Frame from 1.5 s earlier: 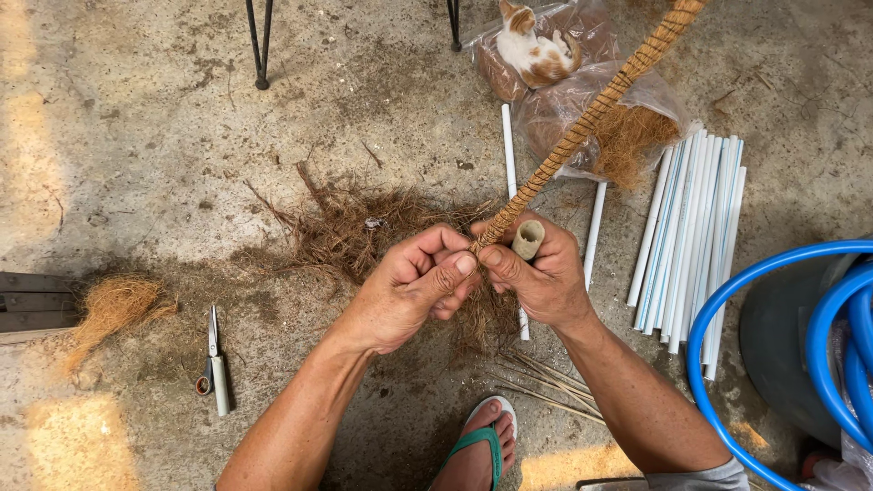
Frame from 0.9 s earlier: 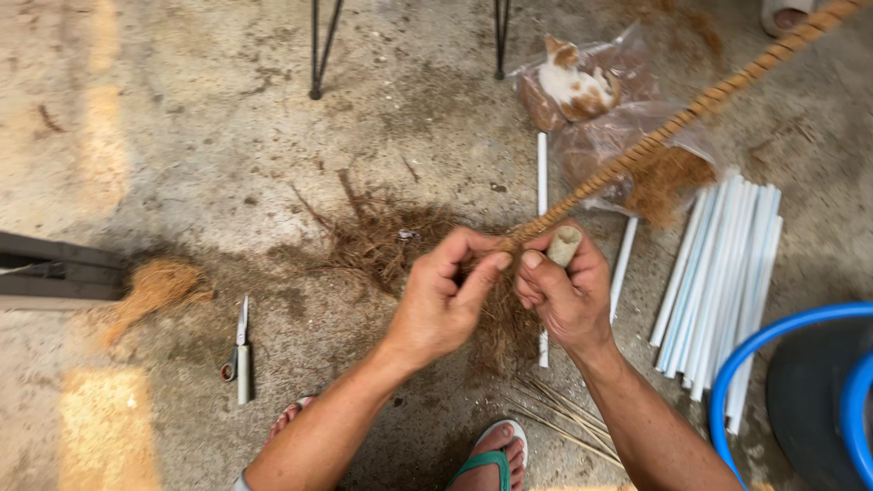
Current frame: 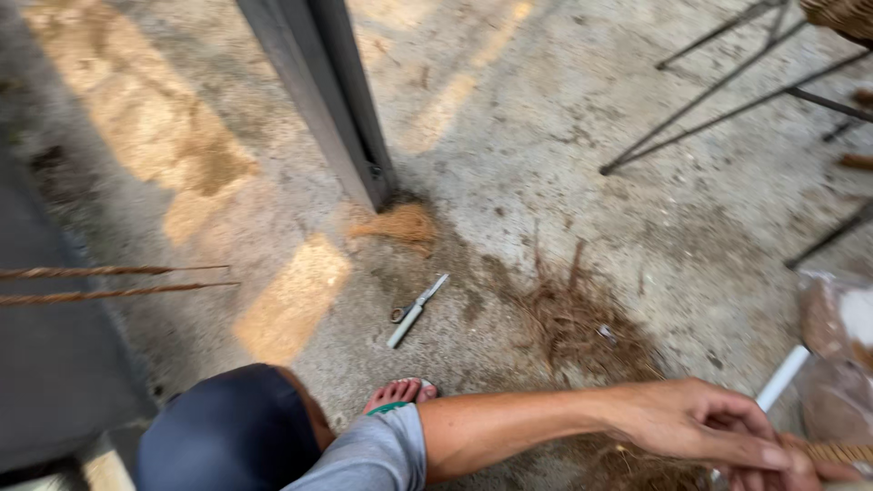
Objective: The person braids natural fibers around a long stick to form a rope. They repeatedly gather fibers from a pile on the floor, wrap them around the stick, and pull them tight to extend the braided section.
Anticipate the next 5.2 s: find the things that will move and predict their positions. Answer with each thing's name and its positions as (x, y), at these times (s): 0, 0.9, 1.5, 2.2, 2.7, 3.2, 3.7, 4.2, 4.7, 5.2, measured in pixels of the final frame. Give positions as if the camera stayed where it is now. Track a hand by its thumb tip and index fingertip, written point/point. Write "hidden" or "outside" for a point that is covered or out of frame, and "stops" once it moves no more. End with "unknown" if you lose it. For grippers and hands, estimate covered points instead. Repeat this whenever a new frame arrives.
long stick wrapped in coconut fiber: (839, 451) outside outside outside outside outside outside outside outside outside
left hand: (766, 453)/(770, 459) (820, 447)/(822, 426) (796, 456)/(785, 463) (785, 424)/(784, 411) (805, 450)/(802, 430) (798, 424)/(814, 464) (789, 451)/(805, 479) (789, 406)/(771, 471) (794, 458)/(794, 488) (801, 440)/(803, 444)

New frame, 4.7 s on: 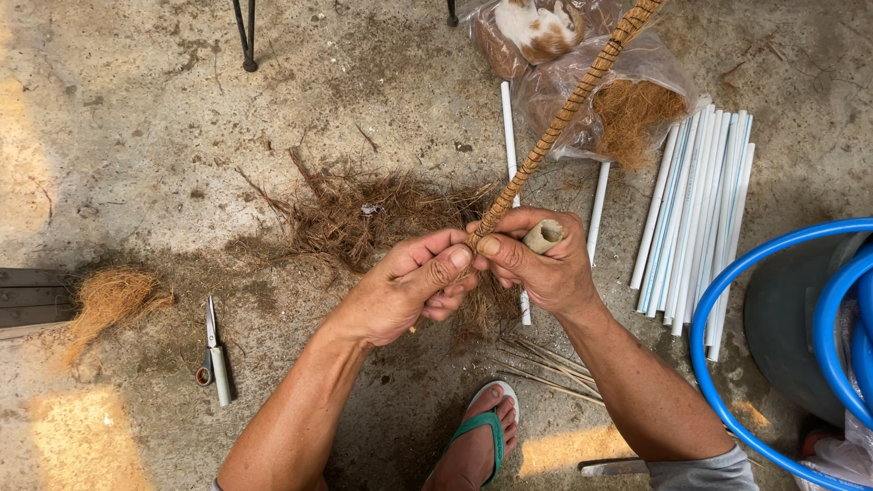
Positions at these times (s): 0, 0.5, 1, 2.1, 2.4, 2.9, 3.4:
long stick wrapped in coconut fiber: (551, 136) (528, 121) (562, 119) (533, 132) (535, 127) (563, 121) (651, 122)
short beige thread spool tube: (542, 237) (523, 220) (504, 223) (510, 224) (521, 217) (518, 216) (511, 225)
left hand: (463, 252)/(482, 267) (458, 231)/(466, 227) (449, 230)/(447, 221) (448, 230)/(453, 248) (453, 236)/(453, 245) (458, 237)/(457, 230) (463, 246)/(452, 236)
right hand: (491, 242)/(483, 235) (491, 228)/(487, 225) (462, 226)/(467, 224) (477, 236)/(481, 232) (486, 227)/(487, 224) (487, 225)/(489, 224) (473, 241)/(472, 224)

